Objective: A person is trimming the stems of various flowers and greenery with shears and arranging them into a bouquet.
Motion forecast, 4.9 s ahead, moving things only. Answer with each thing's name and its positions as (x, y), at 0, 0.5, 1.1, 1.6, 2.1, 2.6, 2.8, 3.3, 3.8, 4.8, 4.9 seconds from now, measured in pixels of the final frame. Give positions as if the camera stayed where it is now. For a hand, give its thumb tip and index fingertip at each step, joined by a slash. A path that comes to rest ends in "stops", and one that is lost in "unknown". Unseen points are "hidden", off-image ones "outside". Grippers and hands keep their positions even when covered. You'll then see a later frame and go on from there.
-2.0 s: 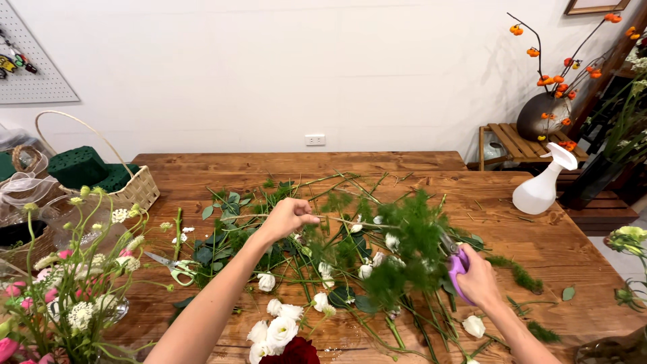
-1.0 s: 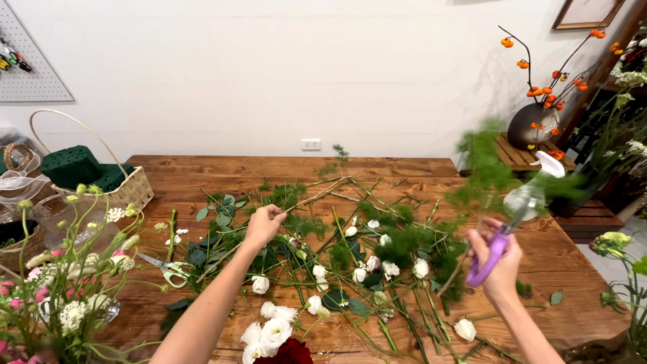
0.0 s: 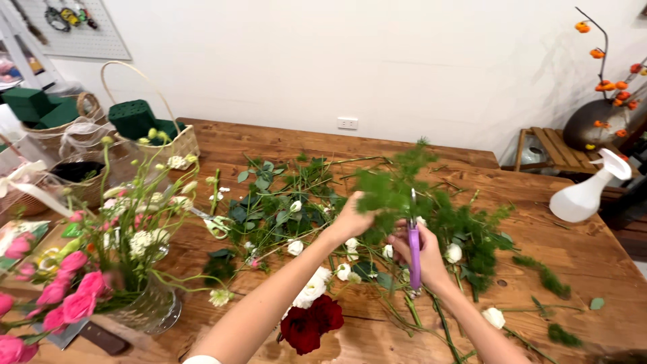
purple-handled shears: (413, 243) (321, 298) (334, 237) (399, 223) (320, 209) (275, 220) (304, 216) (293, 219) (269, 236) (164, 284) (158, 292)
feathery green fern sprig: (396, 187) (238, 191) (252, 179) (373, 173) (301, 146) (246, 156) (279, 153) (267, 155) (216, 192) outside (16, 257)
glass vase of pink roses and white flowers: (123, 271) (123, 271) (123, 271) (123, 271) (132, 278) (102, 266) (88, 271) (73, 277) stops
left hand: (389, 212)/(392, 201) (252, 204)/(249, 217) (264, 187)/(269, 194) (215, 238)/(228, 229) (161, 307)/(145, 296) (107, 294)/(123, 293) (85, 288)/(119, 298) (85, 306)/(76, 297) (183, 253)/(181, 247) outside/(3, 267) (26, 290)/(26, 268)
right hand: (389, 239)/(395, 226) (322, 297)/(314, 298) (308, 242)/(312, 229) (376, 221)/(384, 217) (299, 206)/(302, 207) (251, 225)/(253, 228) (280, 219)/(282, 219) (270, 223)/(275, 223) (245, 242)/(247, 241) (135, 306)/(148, 301) (134, 314)/(149, 304)

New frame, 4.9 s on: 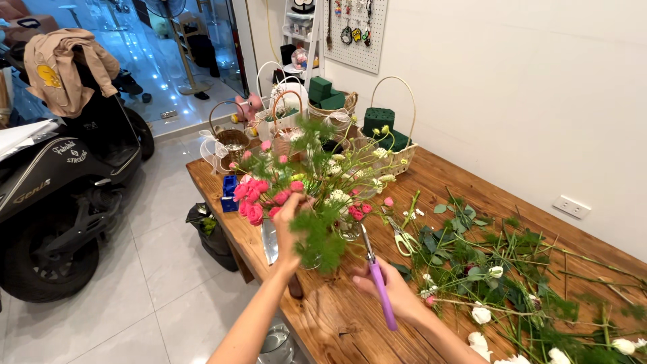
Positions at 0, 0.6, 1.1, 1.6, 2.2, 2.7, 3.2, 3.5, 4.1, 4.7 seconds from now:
purple-handled shears: (377, 275) (408, 265) (420, 271) (560, 338) outside outside outside outside outside (391, 266)
feathery green fern sprig: (315, 194) (317, 186) (325, 195) (330, 200) (330, 200) (330, 200) (330, 200) (330, 200) (330, 200) hidden
bushy green fern sprig: outside outside outside outside outside outside hidden hidden outside (260, 147)
left hand: (302, 216)/(313, 204) (321, 206)/(320, 214) (322, 218)/(319, 229) (331, 241)/(318, 218) (623, 335)/(642, 338) outside outside outside outside (274, 156)/(275, 171)
right hand: (355, 280)/(366, 280) (386, 265)/(391, 262) (398, 269)/(405, 270) (526, 328)/(533, 330) outside outside outside outside outside (364, 279)/(366, 275)

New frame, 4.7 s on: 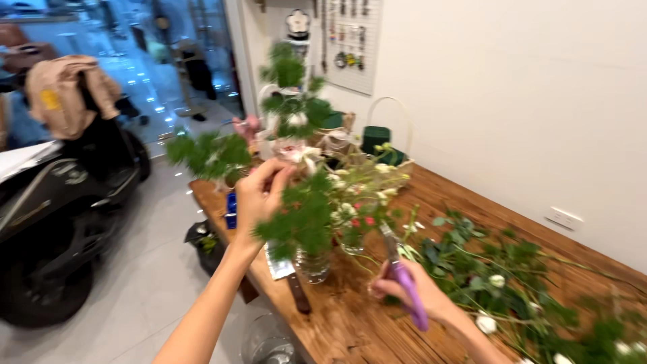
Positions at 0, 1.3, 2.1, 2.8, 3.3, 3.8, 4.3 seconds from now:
purple-handled shears: (402, 274) (355, 224) (360, 222) (359, 220) (359, 222) (367, 224) (368, 251)
bushy green fern sprig: (278, 162) (326, 217) (330, 209) (325, 217) (324, 210) (326, 213) (334, 207)
left hand: (295, 170)/(295, 183) (328, 238)/(322, 245) (327, 229)/(321, 232) (321, 239)/(320, 240) (319, 238)/(322, 243) (323, 248)/(321, 230) (325, 245)/(326, 232)
right hand: (377, 287)/(378, 284) (340, 231)/(341, 213) (345, 231)/(345, 217) (342, 229)/(345, 211) (344, 227)/(342, 212) (346, 223)/(350, 214) (348, 255)/(347, 255)

